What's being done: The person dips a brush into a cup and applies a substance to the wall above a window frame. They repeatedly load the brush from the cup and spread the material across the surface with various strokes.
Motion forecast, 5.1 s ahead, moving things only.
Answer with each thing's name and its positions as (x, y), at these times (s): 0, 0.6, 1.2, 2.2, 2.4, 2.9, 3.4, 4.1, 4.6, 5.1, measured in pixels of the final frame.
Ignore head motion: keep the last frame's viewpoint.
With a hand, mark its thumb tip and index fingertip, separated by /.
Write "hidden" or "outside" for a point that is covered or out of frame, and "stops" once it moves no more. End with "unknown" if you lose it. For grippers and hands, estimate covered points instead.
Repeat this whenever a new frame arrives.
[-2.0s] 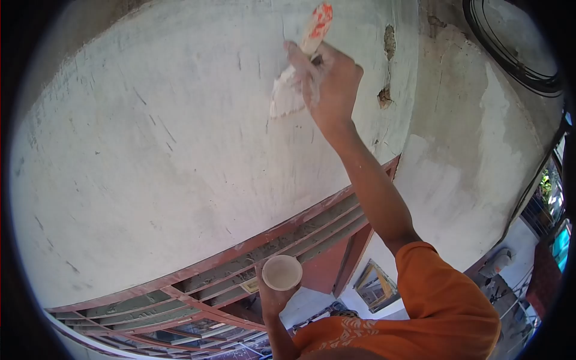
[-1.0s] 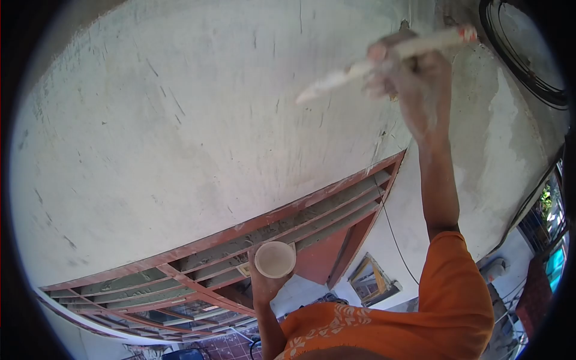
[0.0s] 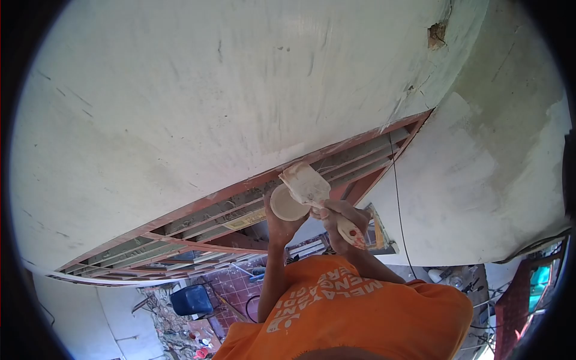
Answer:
wide paintbrush with red-patterned handle: (318, 199) (325, 173) (365, 167) (365, 148) (364, 166) (357, 156) (311, 170) (314, 227) (333, 229) (318, 226)
small white cup: (288, 204) (296, 205) (299, 217) (294, 227) (291, 229) (292, 228) (287, 228) (276, 225) (293, 222) (296, 231)
left hand: (312, 211)/(281, 189) (318, 213)/(288, 190) (320, 226)/(289, 203) (315, 235)/(285, 213) (312, 236)/(281, 215) (313, 236)/(282, 215) (309, 235)/(276, 215) (306, 230)/(268, 205) (316, 231)/(282, 206) (316, 238)/(286, 214)
right hand: (324, 214)/(326, 206) (320, 189)/(324, 171) (366, 173)/(366, 163) (368, 149)/(362, 141) (373, 166)/(365, 160) (364, 157)/(357, 147) (307, 172)/(308, 168) (329, 256)/(323, 243) (352, 239)/(341, 228) (328, 222)/(323, 228)

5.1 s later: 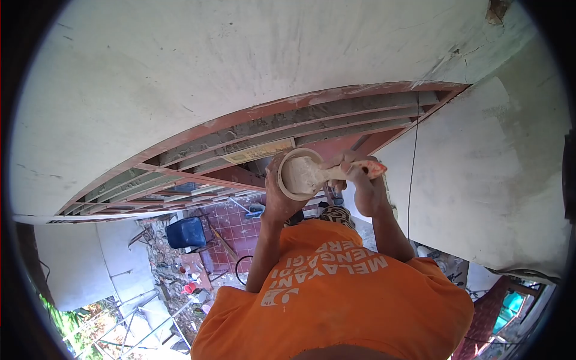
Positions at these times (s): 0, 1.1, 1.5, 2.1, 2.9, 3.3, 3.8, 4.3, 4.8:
wide paintbrush with red-patterned handle: (326, 174) (334, 174) (340, 179) (325, 180) (325, 180) (335, 178) (333, 174) (333, 167) (332, 163)
small white cup: (300, 175) (292, 171) (305, 174) (302, 174) (303, 175) (298, 172) (299, 171) (298, 160) (290, 153)
left hand: (321, 187)/(292, 153) (314, 186)/(283, 149) (320, 186)/(302, 154) (317, 189)/(295, 154) (319, 187)/(296, 157) (315, 185)/(292, 152) (320, 183)/(289, 151) (322, 176)/(286, 138) (321, 170)/(280, 130)
right hand: (338, 172)/(331, 177) (375, 189)/(350, 175) (376, 205)/(356, 183) (356, 195)/(343, 176) (352, 195)/(348, 179) (361, 195)/(362, 177) (347, 187)/(353, 173) (344, 183)/(351, 167) (349, 184)/(356, 170)

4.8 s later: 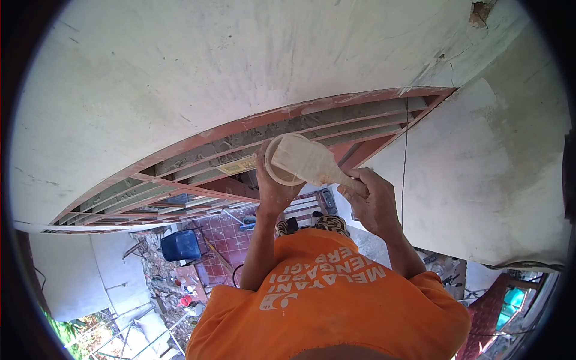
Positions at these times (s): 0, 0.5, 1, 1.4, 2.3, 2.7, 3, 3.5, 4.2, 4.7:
wide paintbrush with red-patterned handle: (325, 169) (324, 173) (308, 157) (308, 151) (305, 126) (300, 141) (307, 113) (347, 6) (304, 118) (266, 109)
small white cup: (284, 161) (281, 153) (277, 140) (280, 139) (282, 137) (282, 149) (285, 146) (281, 146) (272, 154) (274, 145)
left hand: (315, 177)/(274, 139) (310, 165)/(276, 132) (309, 149)/(276, 121) (312, 147)/(278, 120) (308, 146)/(270, 122) (306, 158)/(271, 133) (307, 155)/(273, 132) (305, 155)/(267, 133) (295, 161)/(257, 141) (299, 152)/(262, 132)
right hand: (342, 189)/(349, 175) (336, 199)/(331, 187) (313, 186)/(305, 169) (309, 175)/(303, 164) (321, 156)/(299, 144) (305, 160)/(298, 159) (313, 127)/(308, 137) (414, 41)/(381, 90) (347, 134)/(348, 111) (312, 104)/(310, 98)

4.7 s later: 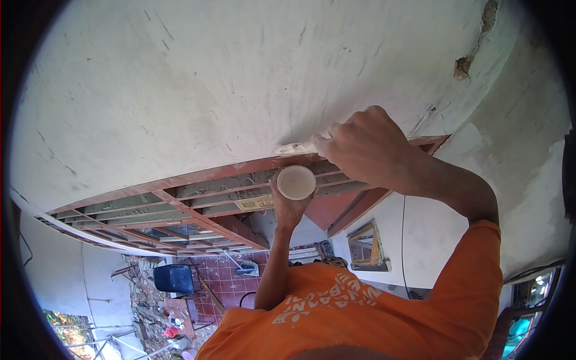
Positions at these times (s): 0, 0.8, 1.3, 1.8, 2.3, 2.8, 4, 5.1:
wide paintbrush with red-patterned handle: (306, 147) (342, 101) (315, 129) outside (379, 34) outside hidden hidden
small white cup: (296, 183) (291, 185) (294, 192) (293, 189) (294, 191) (291, 190) (287, 181) (276, 186)
left hand: (316, 190)/(286, 171) (312, 191)/(279, 172) (313, 198)/(284, 181) (312, 196)/(282, 178) (315, 199)/(282, 180) (312, 195)/(281, 178) (308, 188)/(275, 171) (297, 192)/(264, 175)
right hand: (339, 146)/(337, 141) (374, 97)/(380, 82) (333, 128)/(337, 115) outside (398, 32)/outside unknown

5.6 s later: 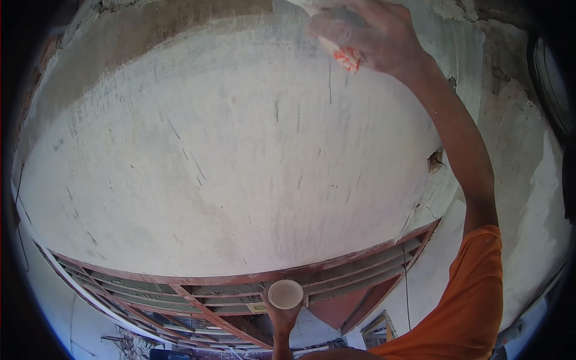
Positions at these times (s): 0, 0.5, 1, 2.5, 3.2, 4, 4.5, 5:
wide paintbrush with red-patterned handle: (322, 22) (311, 229) (344, 33) (246, 91) (288, 287) (249, 28) (300, 196) (281, 13)
small white cup: (285, 294) (286, 298) (290, 299) (278, 303) (282, 307) stops
left hand: (305, 298)/(275, 285) (307, 302)/(274, 289) (310, 302)/(280, 291) (297, 305)/(265, 295) (303, 308)/(271, 299) stops
right hand: (323, 34)/(311, 22) (324, 275)/(325, 260) (347, 49)/(342, 34) (238, 123)/(249, 108) (304, 309)/(300, 311) outside (304, 229)/(313, 237) (273, 37)/(257, 26)

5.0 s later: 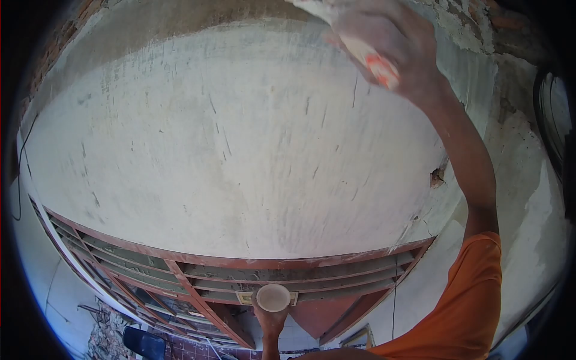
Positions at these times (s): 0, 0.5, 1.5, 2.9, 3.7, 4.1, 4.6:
wide paintbrush with red-patterned handle: (340, 29) (311, 103) (314, 36) (345, 28) (351, 19) (344, 17) (302, 32)
right hand: (328, 43)/(327, 34) (311, 129)/(311, 132) (320, 56)/(315, 65) (351, 50)/(343, 57) (354, 43)/(350, 38) (345, 38)/(341, 41) (302, 51)/(296, 51)

